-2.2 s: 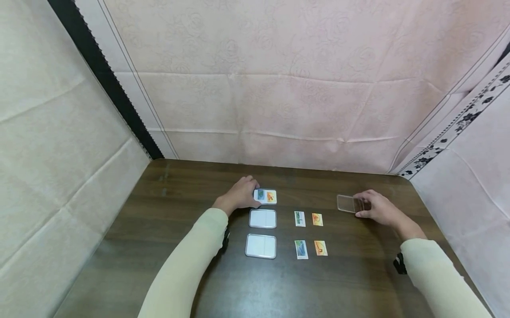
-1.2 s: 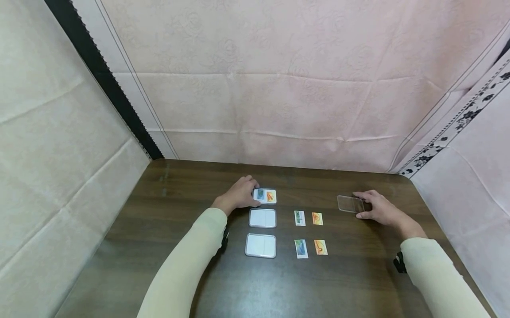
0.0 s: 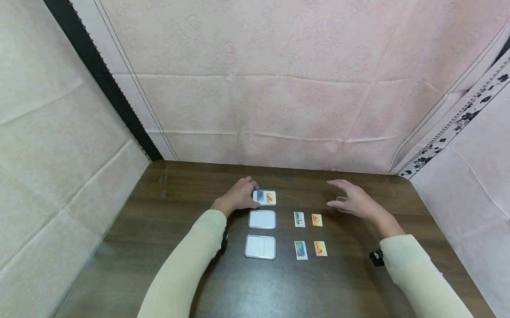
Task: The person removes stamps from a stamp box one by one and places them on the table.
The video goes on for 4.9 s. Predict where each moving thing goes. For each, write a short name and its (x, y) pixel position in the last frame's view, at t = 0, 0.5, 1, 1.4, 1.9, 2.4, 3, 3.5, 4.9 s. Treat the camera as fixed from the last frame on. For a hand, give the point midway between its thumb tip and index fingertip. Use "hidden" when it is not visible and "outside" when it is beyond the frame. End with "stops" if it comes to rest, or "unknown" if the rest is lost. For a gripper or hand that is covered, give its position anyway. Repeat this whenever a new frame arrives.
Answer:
orange and yellow stamp: (270, 197) (270, 197) (270, 197) (270, 197) (270, 197) (270, 197) (270, 197) (270, 197) (300, 193)
right hand: (326, 192) (299, 195) (282, 195) (273, 197) (270, 197) (270, 198) (270, 197) (268, 194) (298, 186)

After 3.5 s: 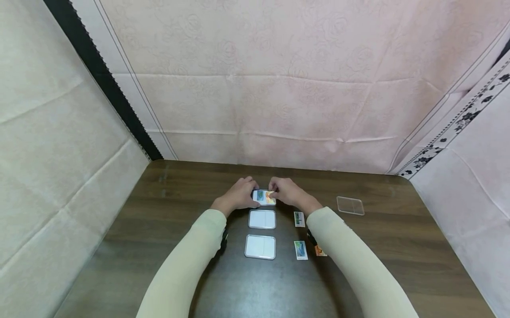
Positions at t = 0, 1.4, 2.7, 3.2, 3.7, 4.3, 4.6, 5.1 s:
orange and yellow stamp: (270, 197) (299, 192) (316, 201) stops
right hand: (268, 194) (298, 186) (314, 196) (316, 198) (315, 196) (304, 191) (295, 189) (281, 188)

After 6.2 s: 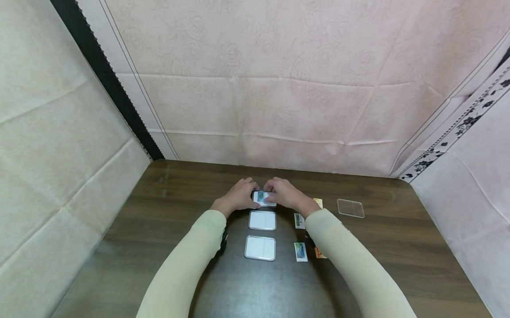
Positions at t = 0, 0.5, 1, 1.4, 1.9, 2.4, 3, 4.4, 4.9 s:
blue landscape stamp: (261, 197) (261, 197) (260, 197) (261, 196) (263, 194) (273, 192) (290, 194) (299, 202) (299, 203)
right hand: (262, 196) (261, 196) (262, 196) (260, 194) (263, 191) (273, 187) (290, 189) (299, 198) (299, 198)

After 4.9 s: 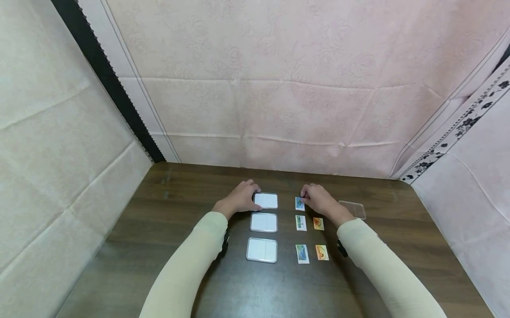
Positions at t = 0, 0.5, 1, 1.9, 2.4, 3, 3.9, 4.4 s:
left hand: (260, 200) (261, 199) (277, 193) (315, 200) (332, 208) (343, 211) stops
right hand: (300, 199) (304, 195) (317, 192) (347, 202) (353, 209) stops

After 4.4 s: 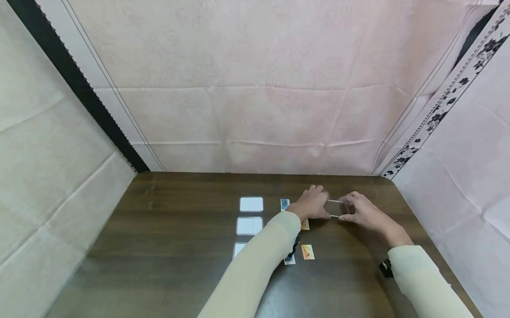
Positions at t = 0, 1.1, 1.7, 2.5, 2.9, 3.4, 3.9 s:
clear plastic box lid: (335, 208) (297, 202) (267, 200) (251, 201) stops
left hand: (327, 211) (289, 202) (262, 201) (246, 202) stops
right hand: (337, 210) (300, 204) (273, 202) (256, 202) stops

